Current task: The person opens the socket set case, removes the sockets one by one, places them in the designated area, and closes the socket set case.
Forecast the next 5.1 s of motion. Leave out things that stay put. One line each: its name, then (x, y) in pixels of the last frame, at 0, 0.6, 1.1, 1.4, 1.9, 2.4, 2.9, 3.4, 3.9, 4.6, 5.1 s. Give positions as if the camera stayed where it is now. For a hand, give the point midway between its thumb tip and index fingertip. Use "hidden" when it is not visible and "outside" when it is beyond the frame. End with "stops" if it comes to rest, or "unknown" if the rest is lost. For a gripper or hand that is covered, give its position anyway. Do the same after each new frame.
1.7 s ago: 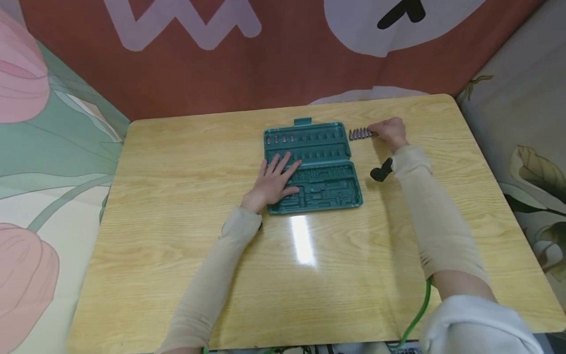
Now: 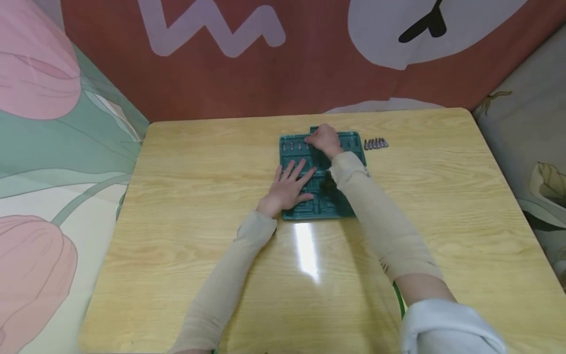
small silver bit socket: (306, 145) (307, 144) (311, 139) (314, 140) (363, 140) (399, 143) (390, 142) stops
right hand: (310, 143) (310, 139) (314, 133) (317, 133) (366, 133) (402, 135) (392, 137) (393, 135) (334, 134) (304, 140) (301, 139)

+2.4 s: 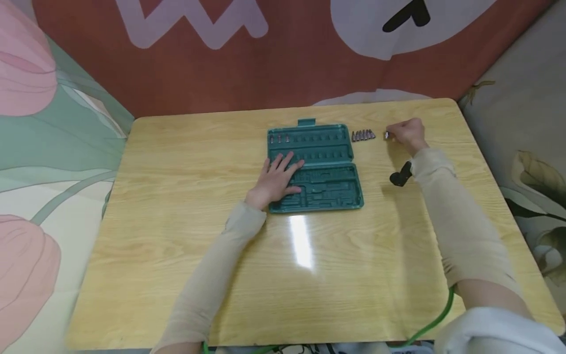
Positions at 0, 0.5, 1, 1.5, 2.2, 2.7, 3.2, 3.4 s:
right hand: (388, 127) (379, 130) (380, 128) (321, 127) (291, 134) (288, 133) (296, 120) unknown

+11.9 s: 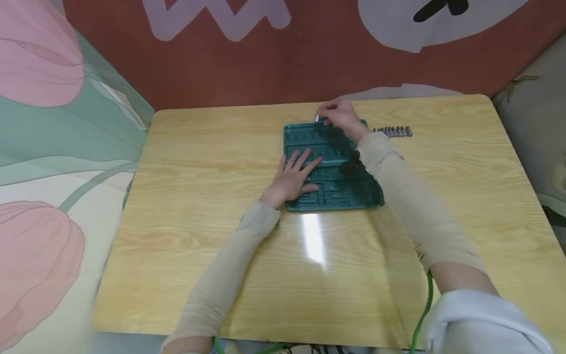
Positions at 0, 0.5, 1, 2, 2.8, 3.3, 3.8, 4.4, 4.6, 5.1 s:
green plastic socket case: (332, 164) (332, 164) (332, 164) (332, 164) (330, 163) (328, 159) (330, 173) (331, 183) (329, 184) (327, 168)
small silver bit socket: (317, 118) (412, 125) (417, 130) hidden (423, 131) stops
right hand: (322, 111) (413, 116) (419, 123) (400, 129) (371, 138) (376, 130) (380, 151) (376, 177) (368, 177) (341, 176)

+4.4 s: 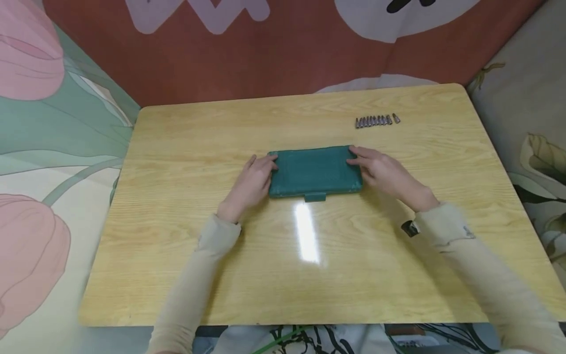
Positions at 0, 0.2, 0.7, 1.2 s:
green plastic socket case: (315, 172) (314, 173) (311, 158) hidden
left hand: (276, 171) (282, 172) (303, 158) unknown
right hand: (357, 164) (349, 164) (325, 165) unknown

